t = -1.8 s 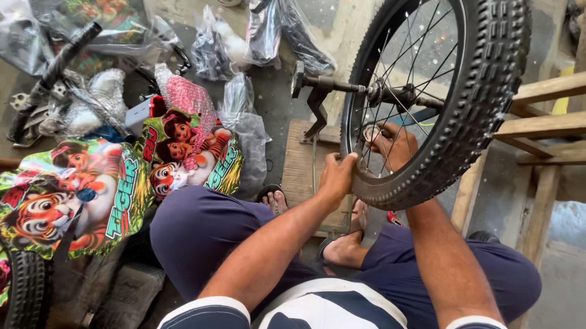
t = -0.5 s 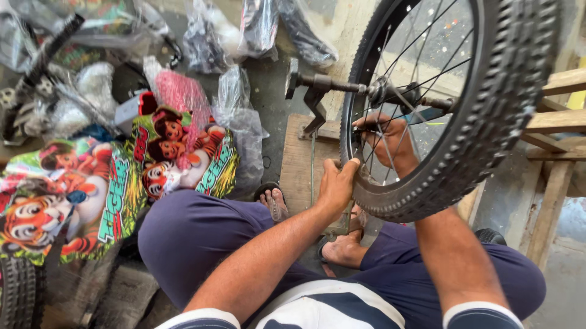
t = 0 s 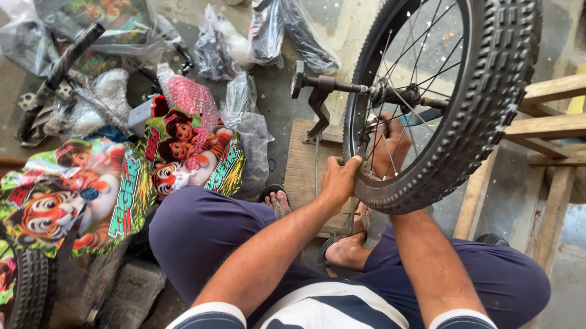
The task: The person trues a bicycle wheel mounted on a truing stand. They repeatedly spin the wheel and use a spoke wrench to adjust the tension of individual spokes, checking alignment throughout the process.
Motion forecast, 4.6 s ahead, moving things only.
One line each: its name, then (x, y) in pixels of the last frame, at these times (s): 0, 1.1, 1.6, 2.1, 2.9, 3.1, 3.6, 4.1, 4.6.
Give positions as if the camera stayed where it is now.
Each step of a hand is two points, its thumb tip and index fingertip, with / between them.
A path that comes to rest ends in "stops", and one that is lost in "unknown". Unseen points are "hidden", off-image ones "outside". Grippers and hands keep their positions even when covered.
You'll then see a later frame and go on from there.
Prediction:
left hand: (357, 157)/(345, 161) (346, 117)/(329, 115) stops
right hand: (381, 124)/(383, 114) (472, 204)/(473, 185) (363, 212)/(366, 204) (459, 98)/(462, 74) (384, 202)/(378, 193) (384, 207)/(378, 200) (377, 215)/(375, 209) (352, 234)/(348, 214) (345, 234)/(351, 218)

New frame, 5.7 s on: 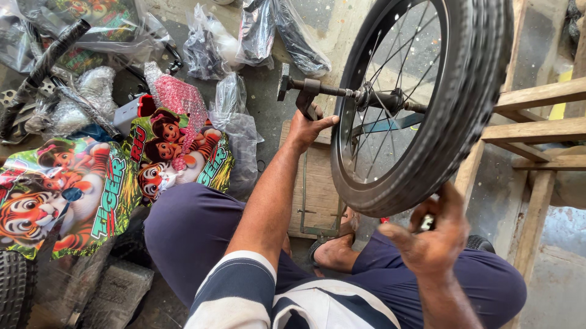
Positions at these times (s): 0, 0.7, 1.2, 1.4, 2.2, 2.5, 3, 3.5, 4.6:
small round metal spoke wrench: (427, 222) (384, 170) (367, 150) (357, 153) (357, 152) (352, 158) (354, 152) (352, 154) (356, 155)
left hand: (337, 119)/(321, 118) (331, 137)/(326, 143) (338, 154)/(338, 160) (339, 156)/(338, 159) (339, 155)/(337, 160) (340, 155)/(337, 158) (341, 155)/(338, 160) (339, 155)/(338, 160) (342, 154)/(331, 155)
right hand: (382, 228)/(427, 177) (377, 202)/(379, 193) (367, 147)/(367, 140) (362, 150)/(362, 143) (359, 150)/(358, 145) (350, 149)/(353, 146) (359, 153)/(357, 141) (351, 150)/(358, 144) (360, 155)/(365, 144)

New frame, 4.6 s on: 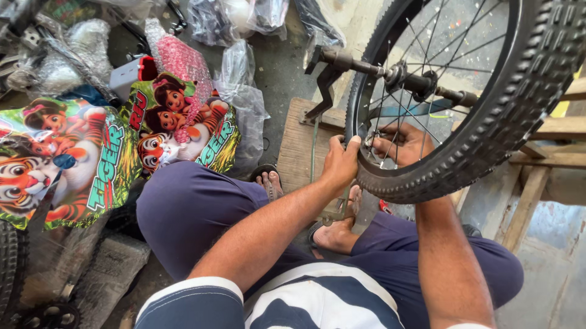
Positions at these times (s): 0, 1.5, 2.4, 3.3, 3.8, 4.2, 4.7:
right hand: (376, 139)/(380, 129) (376, 137)/(376, 124) (380, 132)/(380, 123) (378, 140)/(382, 130) (372, 144)/(364, 136) (370, 154)/(375, 144) (374, 137)/(372, 125)

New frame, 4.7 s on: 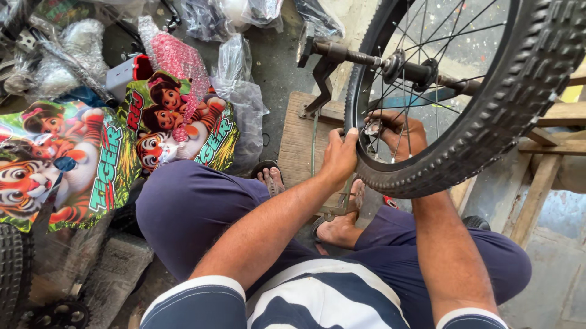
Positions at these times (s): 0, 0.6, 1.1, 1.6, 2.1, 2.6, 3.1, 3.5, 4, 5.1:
black spoked bicycle wheel with knobby tire: (453, 77) (455, 79) (455, 77) (455, 80) (455, 84) (411, 97) (403, 61) (411, 55) (429, 60) (438, 66)
small round metal spoke wrench: (373, 127) (371, 139) (390, 123) (371, 131) (371, 129) hidden hidden hidden hidden hidden
left hand: (353, 129)/(343, 130) (352, 132)/(343, 134) (355, 132)/(341, 138) (355, 132)/(343, 137) (355, 133)/(344, 137) (345, 143)/(329, 143) (346, 115)/(342, 119) (332, 97)/(289, 81) (339, 85)/(324, 83) (338, 88)/(318, 86)
right hand: (376, 129)/(374, 117) (361, 134)/(367, 118) (391, 124)/(392, 112) (376, 128)/(378, 120) (374, 126)/(374, 119) (359, 142)/(365, 135) (357, 118)/(361, 111) (388, 125)/(389, 115) (393, 190)/(391, 191) (497, 99)/(456, 73)

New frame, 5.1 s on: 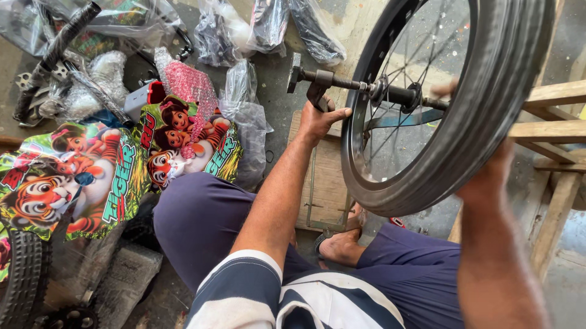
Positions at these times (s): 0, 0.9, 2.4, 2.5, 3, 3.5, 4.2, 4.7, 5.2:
right hand: (496, 126)/(458, 102) (406, 128)/(409, 111) (436, 139)/(445, 114) (431, 135)/(441, 109) (375, 195)/(385, 165) (384, 205)/(377, 195) (369, 206)/(369, 202) (369, 208)/(368, 198) (355, 211)/(359, 200)

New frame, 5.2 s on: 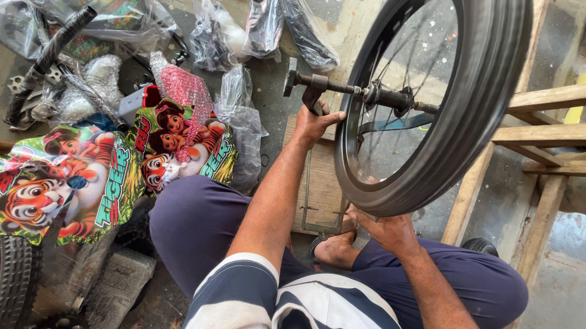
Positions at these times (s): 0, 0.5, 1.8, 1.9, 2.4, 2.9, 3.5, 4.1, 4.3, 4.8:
small round metal spoke wrench: hidden hidden (360, 143) (361, 148) (359, 148) (356, 157) (360, 145) (357, 150) (375, 146) (359, 146)
left hand: (344, 115)/(329, 113) (343, 117)/(327, 112) (344, 158)/(336, 158) (344, 160)/(337, 159) (345, 159)/(339, 160) (344, 159)/(337, 160) (344, 159)/(337, 160) (343, 153)/(333, 152) (346, 150)/(336, 148) (347, 152)/(339, 153)
right hand: (351, 215)/(355, 204) (351, 219)/(349, 213) (367, 147)/(369, 137) (364, 148)/(366, 136) (361, 155)/(366, 143) (362, 154)/(368, 139) (364, 150)/(363, 137) (359, 152)/(361, 139) (374, 144)/(377, 132) (360, 144)/(370, 139)

